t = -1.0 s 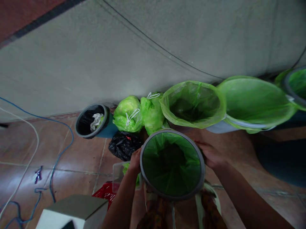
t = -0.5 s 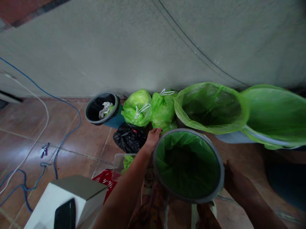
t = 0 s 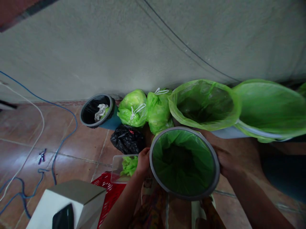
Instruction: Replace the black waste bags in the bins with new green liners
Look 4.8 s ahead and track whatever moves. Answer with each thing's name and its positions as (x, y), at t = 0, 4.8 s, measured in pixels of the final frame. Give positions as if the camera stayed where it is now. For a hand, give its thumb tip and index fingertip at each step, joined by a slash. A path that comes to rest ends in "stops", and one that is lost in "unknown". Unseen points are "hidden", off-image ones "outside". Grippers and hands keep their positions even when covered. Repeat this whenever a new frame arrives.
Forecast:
left hand: (153, 150)/(154, 151) (165, 135)/(166, 135)

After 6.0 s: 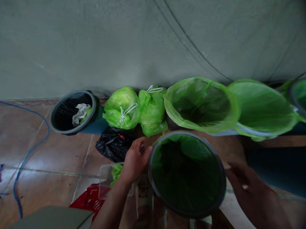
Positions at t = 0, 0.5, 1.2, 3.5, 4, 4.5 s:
grey-rimmed bin with green liner: (187, 174) (187, 172) (178, 175) (171, 169) (178, 183) (180, 183)
left hand: (152, 148)/(147, 139) (153, 165)/(152, 161) unknown
right hand: (224, 172)/(222, 165) (222, 181)/(218, 185) (216, 164)/(205, 166) (197, 167)/(195, 165) unknown

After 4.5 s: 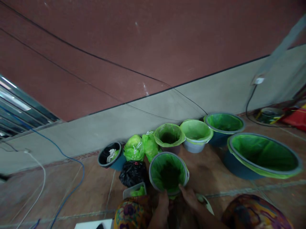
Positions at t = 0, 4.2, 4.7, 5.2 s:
grey-rimmed bin with green liner: (168, 174) (210, 158) hidden hidden

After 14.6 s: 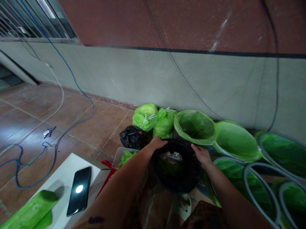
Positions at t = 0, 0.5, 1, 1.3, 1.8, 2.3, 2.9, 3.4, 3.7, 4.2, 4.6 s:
black drawstring bag with paper waste: (175, 164) (176, 163) (177, 163) (177, 164) (181, 159) (178, 165) (178, 165) (178, 162) (177, 162) (177, 162) (177, 164)
left hand: (165, 143)/(163, 144) (159, 137)/(161, 137) unknown
right hand: (192, 145)/(191, 149) (196, 147)/(195, 146) (200, 154)/(200, 157) (203, 166)/(206, 168) (204, 146)/(201, 146) (176, 152)/(176, 151) (187, 139)/(184, 144) (190, 140)/(191, 140) (194, 159)/(195, 157) (191, 151)/(194, 160) (192, 142)/(187, 149)

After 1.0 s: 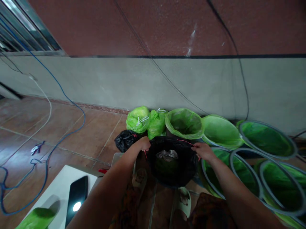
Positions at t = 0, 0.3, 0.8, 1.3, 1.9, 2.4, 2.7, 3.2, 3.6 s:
right hand: (191, 148)/(191, 151) (195, 159)/(197, 160) (190, 140)/(189, 140) (166, 148)/(167, 147) (175, 135)/(174, 140) (179, 136)/(180, 136) (185, 153)/(186, 151) (180, 145)/(184, 153) (179, 137)/(176, 144)

